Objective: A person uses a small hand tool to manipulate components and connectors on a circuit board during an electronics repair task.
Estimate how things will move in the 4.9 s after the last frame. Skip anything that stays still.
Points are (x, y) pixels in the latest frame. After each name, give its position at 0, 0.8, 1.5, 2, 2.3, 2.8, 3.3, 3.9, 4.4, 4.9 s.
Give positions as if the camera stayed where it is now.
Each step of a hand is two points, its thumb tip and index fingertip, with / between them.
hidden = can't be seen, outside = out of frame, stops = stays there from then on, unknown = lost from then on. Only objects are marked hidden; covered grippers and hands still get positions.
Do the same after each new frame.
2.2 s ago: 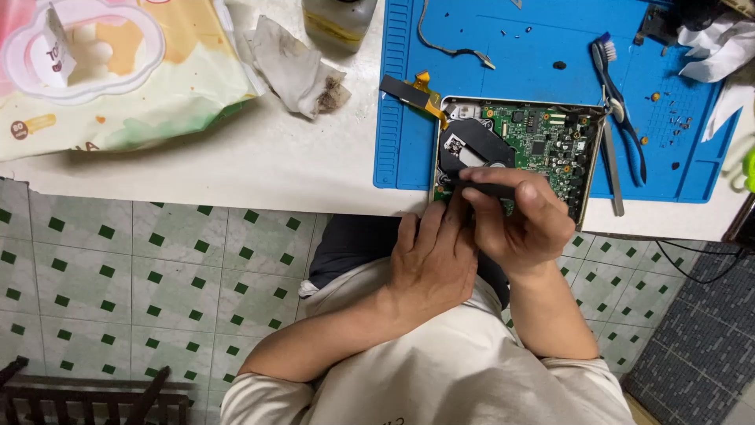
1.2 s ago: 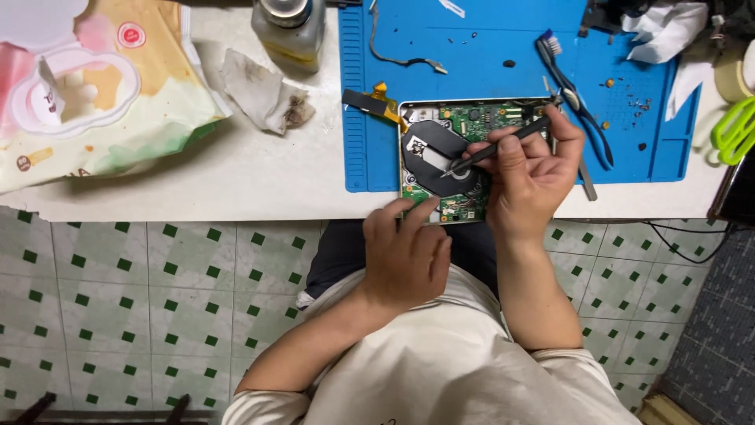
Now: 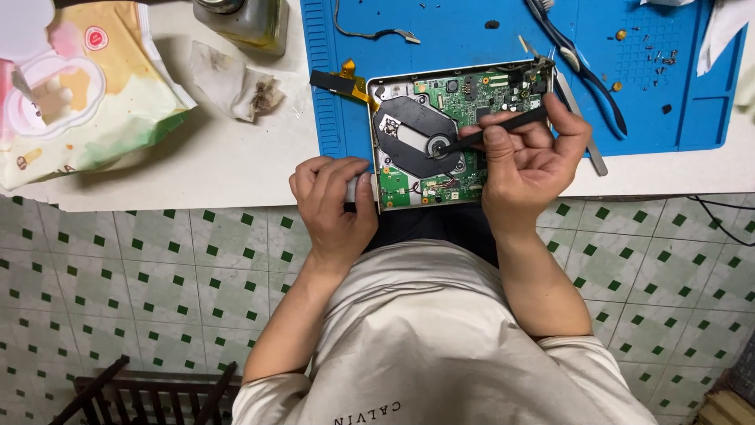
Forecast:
black precision screwdriver: (498, 129) (501, 137) (497, 138) (502, 132) (508, 130) (513, 123) (509, 124) (511, 122) (510, 130) (673, 114)
left hand: (364, 174)/(365, 166) (384, 172)/(378, 164) (390, 178)/(393, 156) (388, 176)/(392, 159) (389, 176)/(394, 153) (390, 176)/(394, 161) (451, 169)/(437, 142) (417, 143)/(405, 149) (393, 14)/(396, 5) outside
right hand: (497, 129)/(544, 105) (485, 145)/(551, 114) (491, 134)/(536, 124) (494, 131)/(541, 128) (505, 129)/(550, 110) (521, 122)/(564, 100) (517, 118)/(557, 96) (524, 115)/(566, 92) (510, 127)/(564, 101) (692, 113)/(748, 116)

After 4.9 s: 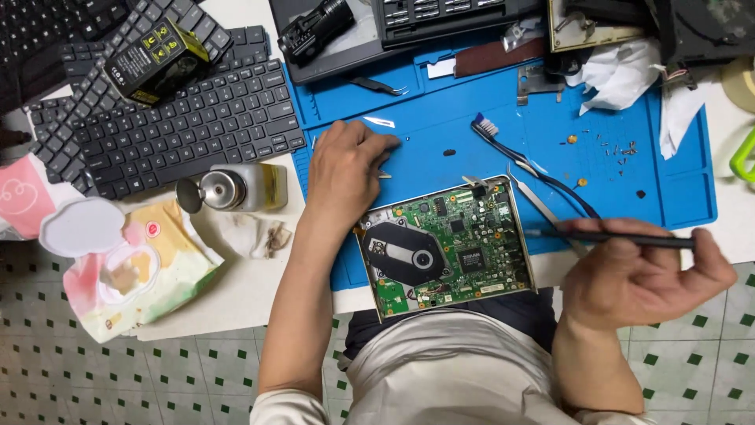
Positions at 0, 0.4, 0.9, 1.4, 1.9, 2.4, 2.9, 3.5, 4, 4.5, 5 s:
black precision screwdriver: (616, 238) (611, 217) (606, 207) (607, 206) (697, 227) (723, 196) (728, 198) (718, 189) (732, 187) (674, 211) (577, 215)
left hand: (385, 148)/(395, 138) (371, 152)/(371, 140) (378, 162)/(380, 151) (358, 144)/(370, 144) (386, 150)/(378, 149) (381, 150)/(376, 146) (379, 149)/(371, 142) (380, 149)/(373, 142) (380, 147)/(372, 133) (532, 236)/(550, 203) (498, 249)/(506, 226)
right hand: (634, 236)/(683, 243) (622, 216)/(683, 223) (616, 204)/(675, 209) (616, 202)/(678, 206) (719, 224)/outside (726, 195)/outside (728, 197)/outside (714, 188)/outside (743, 186)/outside (703, 212)/outside (605, 214)/(655, 192)

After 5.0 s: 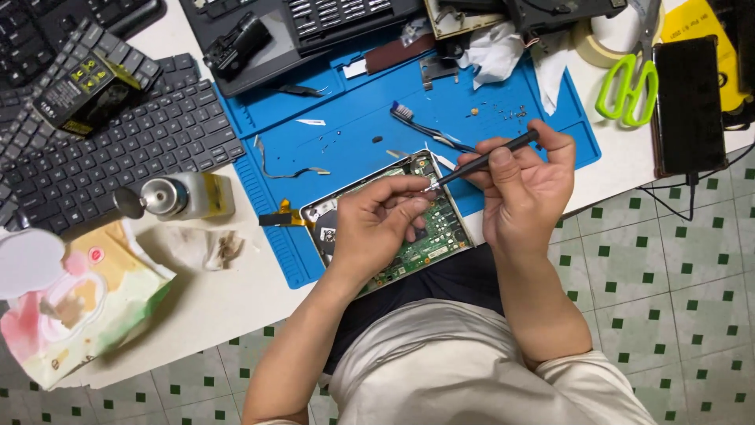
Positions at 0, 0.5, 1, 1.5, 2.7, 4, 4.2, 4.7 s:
black precision screwdriver: (484, 159) (448, 167) (452, 202) (425, 259) (410, 282) (356, 254) (348, 257) (338, 264)
left hand: (426, 200)/(428, 178) (390, 204)/(389, 190) (361, 214)/(363, 203) (366, 234)/(370, 234) (363, 243)/(368, 243) (380, 295)/(373, 306) (373, 293)/(371, 292) (392, 314)/(375, 283)
right hand: (501, 151)/(535, 127) (461, 157)/(496, 133) (451, 205)/(519, 192) (474, 265)/(431, 247) (414, 285)/(455, 302) (368, 254)/(370, 244) (349, 262)/(358, 246) (340, 267)/(337, 256)

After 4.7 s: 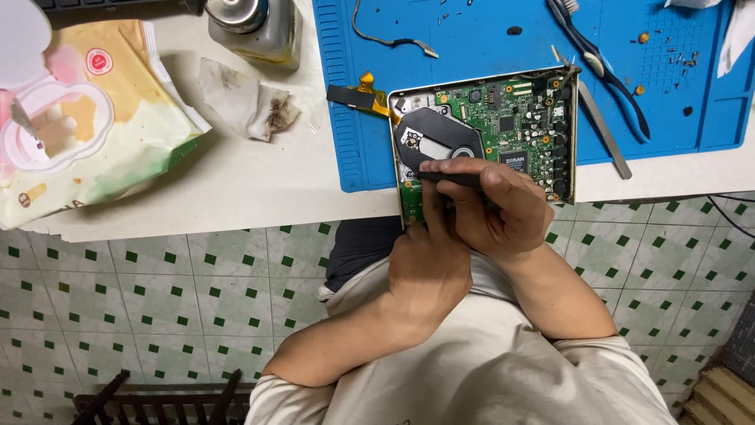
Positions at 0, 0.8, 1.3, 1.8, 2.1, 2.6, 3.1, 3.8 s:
black precision screwdriver: (454, 178) (455, 178) (455, 179) (452, 182) (447, 184) (446, 175) (437, 181) (465, 152)
left hand: (451, 251)/(444, 212) (452, 250)/(445, 218) (455, 245)/(444, 209) (456, 252)/(443, 224) (458, 248)/(444, 215) (458, 250)/(444, 250) (452, 247)/(446, 258) (455, 240)/(446, 234)
right hand: (441, 182)/(477, 167) (442, 182)/(483, 164) (441, 182)/(482, 164) (437, 186)/(480, 173) (430, 187)/(474, 178) (435, 178)/(471, 159) (414, 182)/(445, 172) (458, 154)/(517, 121)

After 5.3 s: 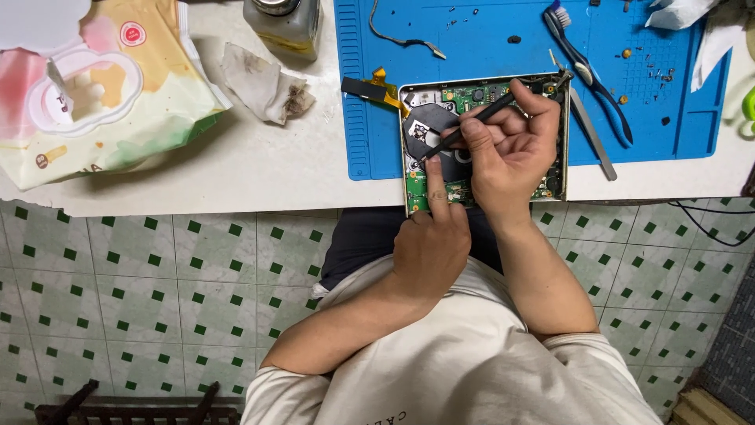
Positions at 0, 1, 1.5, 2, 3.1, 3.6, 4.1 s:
left hand: (448, 210)/(444, 221) (446, 210)/(444, 220) (447, 205)/(445, 217) (447, 207)/(440, 211) (448, 210)/(444, 213) (446, 212)/(440, 209) (446, 211)/(439, 206)

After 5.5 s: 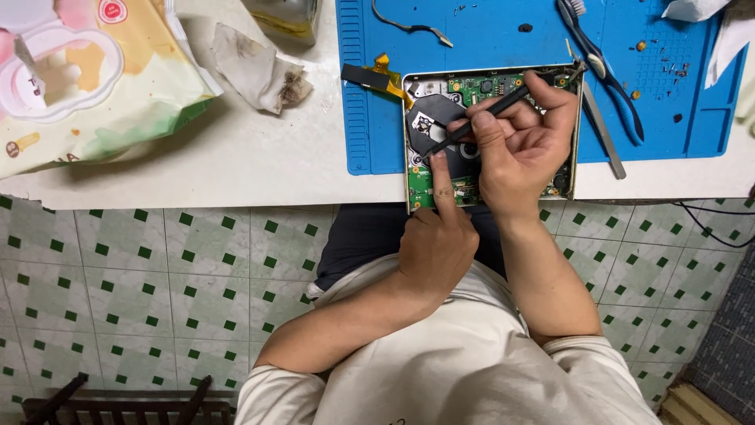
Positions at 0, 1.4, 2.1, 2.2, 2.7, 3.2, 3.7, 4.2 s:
left hand: (451, 209)/(446, 214) (451, 210)/(445, 213) (452, 209)/(445, 215) (455, 210)/(446, 220) (486, 234)/(462, 246) (422, 173)/(411, 157) (425, 158)/(422, 151) (427, 151)/(423, 148)

